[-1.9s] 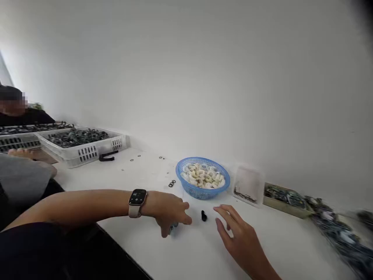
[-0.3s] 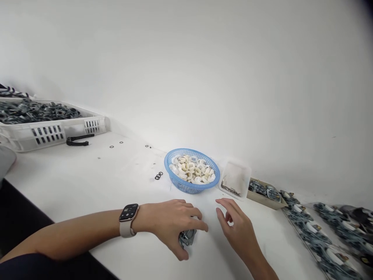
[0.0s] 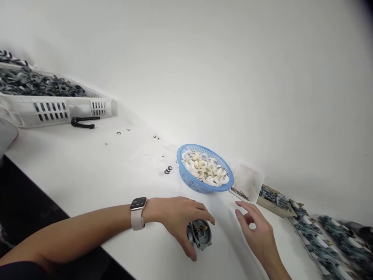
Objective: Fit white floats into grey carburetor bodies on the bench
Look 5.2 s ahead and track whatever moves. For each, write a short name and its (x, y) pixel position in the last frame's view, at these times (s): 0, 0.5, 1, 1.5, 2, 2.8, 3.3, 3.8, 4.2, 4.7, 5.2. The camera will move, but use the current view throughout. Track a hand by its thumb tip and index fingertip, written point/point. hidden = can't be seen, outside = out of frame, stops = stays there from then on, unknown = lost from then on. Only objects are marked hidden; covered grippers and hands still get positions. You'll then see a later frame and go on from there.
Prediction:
white plastic float: hidden hidden hidden hidden (218, 172) (205, 207) (205, 214) (205, 214) (201, 219) (198, 225) (201, 230)
left hand: (196, 262)/(217, 227) (198, 260)/(204, 219) (192, 258)/(212, 224) (198, 261)/(207, 227) (206, 242)/(200, 216) (205, 211)/(206, 201) (203, 220)/(208, 211) (200, 216)/(211, 210) (197, 222)/(200, 221) (196, 229)/(204, 223) (200, 236)/(208, 231)
right hand: (237, 210)/(236, 205) (223, 178)/(218, 174) (221, 177)/(213, 176) (221, 175)/(216, 176) (221, 172)/(218, 174) (211, 205)/(211, 208) (242, 190)/(244, 188) unknown

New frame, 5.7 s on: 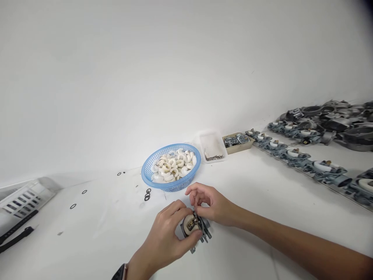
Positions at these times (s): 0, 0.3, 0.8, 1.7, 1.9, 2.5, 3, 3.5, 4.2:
left hand: (195, 229)/(196, 221) (197, 229)/(196, 220) (198, 231)/(197, 216) (199, 232)/(192, 220) (198, 232)/(186, 219) stops
right hand: (197, 212)/(186, 198) (197, 210)/(187, 195) (191, 210)/(196, 215) (191, 209)/(194, 213) (197, 223)/(194, 214) (200, 228)/(192, 214) (200, 228)/(192, 216) (202, 228)/(194, 219) (202, 228)/(195, 221)

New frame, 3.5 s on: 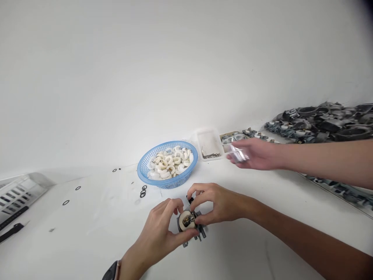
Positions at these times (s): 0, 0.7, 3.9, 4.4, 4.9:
grey carburetor body: (192, 226) (191, 225) outside (372, 163) (360, 155)
white plastic float: (186, 221) (186, 221) outside outside (362, 147)
right hand: (197, 225)/(190, 216) (198, 225)/(191, 218) outside/(365, 173) unknown

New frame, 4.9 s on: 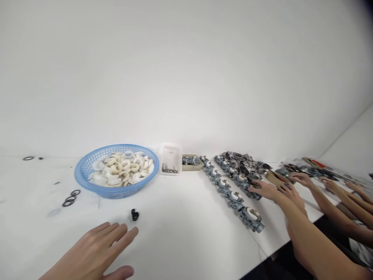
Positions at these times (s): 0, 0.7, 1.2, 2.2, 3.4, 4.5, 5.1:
small black earbud: (135, 215) (135, 215) (136, 217) (145, 220) (146, 217) stops
grey carburetor with white float: (252, 219) (252, 219) (252, 219) (252, 219) (252, 219) (270, 217) (269, 204)
left hand: (129, 263)/(138, 231) (135, 248)/(125, 236) (121, 225)/(130, 212) (124, 222)/(138, 208) (129, 223)/(142, 220) (128, 232)/(142, 234) (130, 233)/(143, 236)
right hand: (249, 188)/(250, 183) (164, 193)/(162, 189) (142, 223)/(135, 223) (144, 224)/(140, 220) (143, 223)/(139, 218) (266, 213)/(269, 204) (266, 200)/(265, 197)

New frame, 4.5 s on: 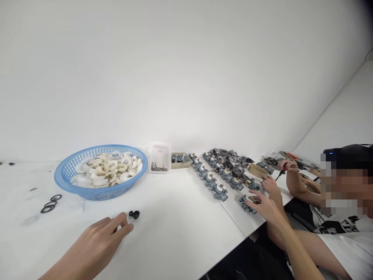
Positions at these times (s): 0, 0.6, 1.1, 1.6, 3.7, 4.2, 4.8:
small black earbud: (134, 215) (134, 215) (134, 215) (135, 212) (149, 218) stops
grey carburetor with white float: (249, 204) (248, 193) (236, 184) (248, 190) hidden hidden hidden
grey carburetor body: hidden hidden hidden hidden hidden (31, 223) (129, 223)
left hand: (116, 229)/(130, 231) (118, 230)/(132, 233) (116, 230)/(130, 233) (111, 218)/(121, 222) unknown
right hand: (246, 200)/(248, 193) (246, 190)/(245, 187) (230, 181)/(228, 176) (128, 227)/(121, 220) (141, 216)/(134, 220) (134, 225)/(124, 215) (132, 230)/(130, 201)

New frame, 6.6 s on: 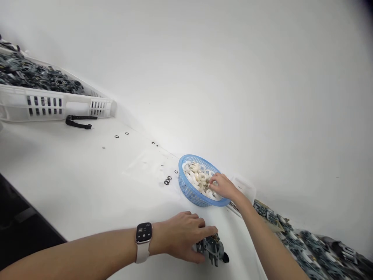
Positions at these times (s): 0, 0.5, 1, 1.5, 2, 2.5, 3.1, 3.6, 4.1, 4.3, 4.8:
white plastic float: (211, 185) (226, 220) (210, 240) (210, 240) (211, 240) (211, 239) (211, 239) (212, 238) (213, 239) stops
left hand: (204, 265)/(216, 233) (213, 270)/(212, 233) (211, 264)/(205, 236) (215, 254)/(209, 236) (214, 253)/(212, 240) (214, 253)/(211, 239) (213, 252)/(212, 237) (213, 251)/(215, 235) (214, 248)/(215, 238) (215, 250)/(216, 240) (216, 252)/(215, 242)
right hand: (211, 185)/(211, 186) (227, 219)/(231, 221) (212, 222)/(212, 226) (241, 197)/(243, 207) (229, 202)/(231, 201) (228, 200)/(231, 201) (241, 204)/(235, 202) (242, 207)/(240, 207) (224, 230)/(220, 230) stops

